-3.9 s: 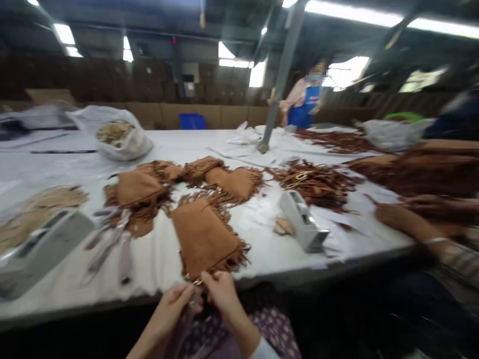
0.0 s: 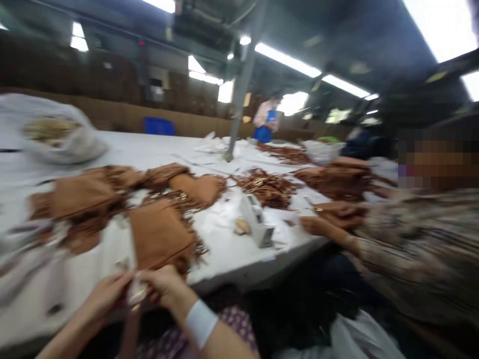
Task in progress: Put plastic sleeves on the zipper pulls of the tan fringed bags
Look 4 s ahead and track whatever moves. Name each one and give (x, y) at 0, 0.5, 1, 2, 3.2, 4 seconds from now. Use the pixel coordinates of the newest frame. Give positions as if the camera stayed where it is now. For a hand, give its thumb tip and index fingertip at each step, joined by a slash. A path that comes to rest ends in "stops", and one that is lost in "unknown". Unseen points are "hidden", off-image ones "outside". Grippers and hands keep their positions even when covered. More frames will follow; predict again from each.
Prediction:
plastic-wrapped wrist strap with metal clasp: hidden (103, 351) (114, 353) (121, 309) (122, 319) (146, 292)

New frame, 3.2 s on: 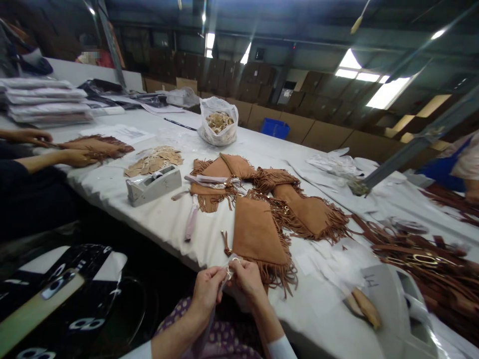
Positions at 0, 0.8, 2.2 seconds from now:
plastic-wrapped wrist strap with metal clasp: (217, 297) (237, 292) (213, 299)
left hand: (229, 265)/(230, 279) (228, 266)/(232, 261) unknown

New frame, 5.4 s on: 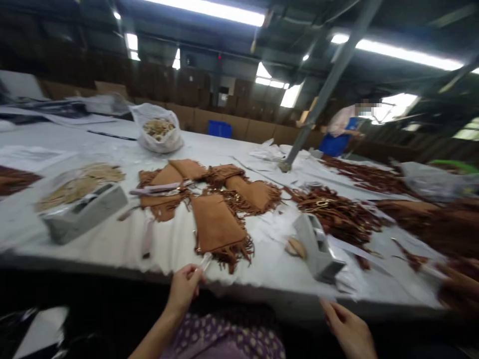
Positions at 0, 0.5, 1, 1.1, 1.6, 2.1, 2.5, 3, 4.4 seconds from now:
plastic-wrapped wrist strap with metal clasp: hidden (194, 280) (193, 278) (193, 277) (192, 280) (182, 317) (184, 320) (188, 318) (198, 318)
right hand: (319, 299)/(317, 307) (200, 267)/(201, 280) (197, 264)/(205, 279) (196, 263)/(203, 279) (197, 264)/(204, 279) (216, 259)/(217, 278) (199, 271)/(211, 257) (201, 270)/(205, 268) (201, 261)/(198, 259)

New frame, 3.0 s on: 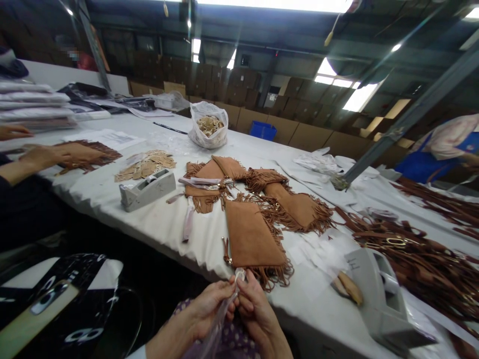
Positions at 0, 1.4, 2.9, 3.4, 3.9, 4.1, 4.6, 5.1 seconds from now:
tan fringed bag: (254, 236) (253, 237) (247, 243) (249, 243) (251, 243) (252, 243) (249, 240) (248, 236)
plastic-wrapped wrist strap with metal clasp: (219, 319) (227, 324) (230, 308) (228, 307) (228, 307) (228, 307) (224, 309) (224, 308)
small translucent white sleeve: hidden hidden hidden hidden (318, 249) (316, 255) (280, 251) (269, 248)
left hand: (238, 282)/(237, 290) (232, 260)/(236, 266) (242, 261)/(242, 269) (243, 260)/(244, 265) stops
right hand: (238, 276)/(240, 275) (237, 266)/(234, 263) (320, 267)/(314, 278) (305, 260)/(302, 264) (310, 254)/(310, 259) (312, 253)/(311, 256) (282, 250)/(284, 255) (267, 247)/(269, 252)

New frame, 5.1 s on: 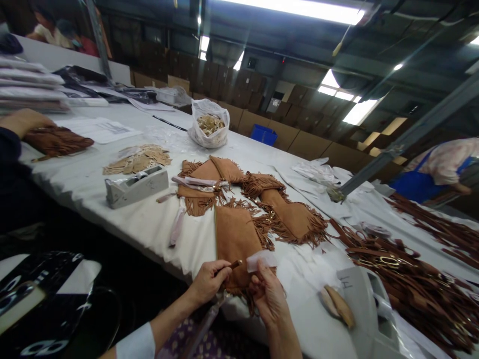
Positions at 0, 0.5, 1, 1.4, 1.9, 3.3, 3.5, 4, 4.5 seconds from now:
plastic-wrapped wrist strap with metal clasp: (205, 326) (203, 326) (203, 325) (201, 327) hidden (194, 347) (195, 346) (199, 340) (199, 340)
small translucent white sleeve: (260, 261) (255, 258) (250, 260) (240, 267) (206, 297) (212, 286) (213, 283) (215, 271) (212, 278)
left hand: (231, 268)/(231, 279) (231, 268)/(234, 277) (231, 268)/(235, 274) (224, 281)/(226, 263) (200, 267)/(204, 291) (211, 290)/(214, 283) (212, 289)/(217, 278) (216, 274)/(227, 261) (213, 286)/(208, 283)
right hand: (259, 260)/(260, 265) (252, 259)/(254, 263) (241, 264)/(239, 273) (224, 273)/(224, 274) (215, 289)/(207, 279) (222, 296)/(217, 283) (223, 294)/(216, 286) (217, 281)/(215, 276) (218, 279)/(215, 285)

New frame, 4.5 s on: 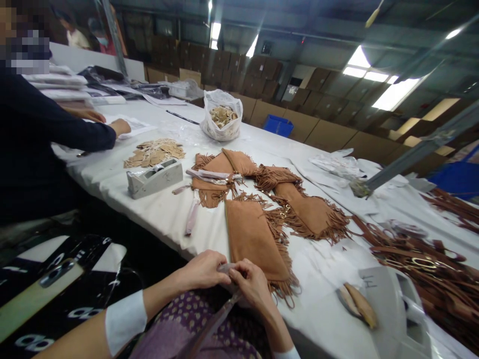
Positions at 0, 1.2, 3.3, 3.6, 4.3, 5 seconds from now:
tan fringed bag: (254, 240) (254, 241) hidden (251, 249) (253, 243) (250, 241)
plastic-wrapped wrist strap with metal clasp: (215, 323) (214, 321) hidden (223, 319) (208, 328) (202, 331)
small translucent white sleeve: (226, 268) (222, 270) hidden (225, 286) (221, 284) (222, 278)
right hand: (232, 269)/(229, 274) (233, 273)/(222, 273) outside outside (233, 284)/(230, 294) (225, 273)/(227, 299)

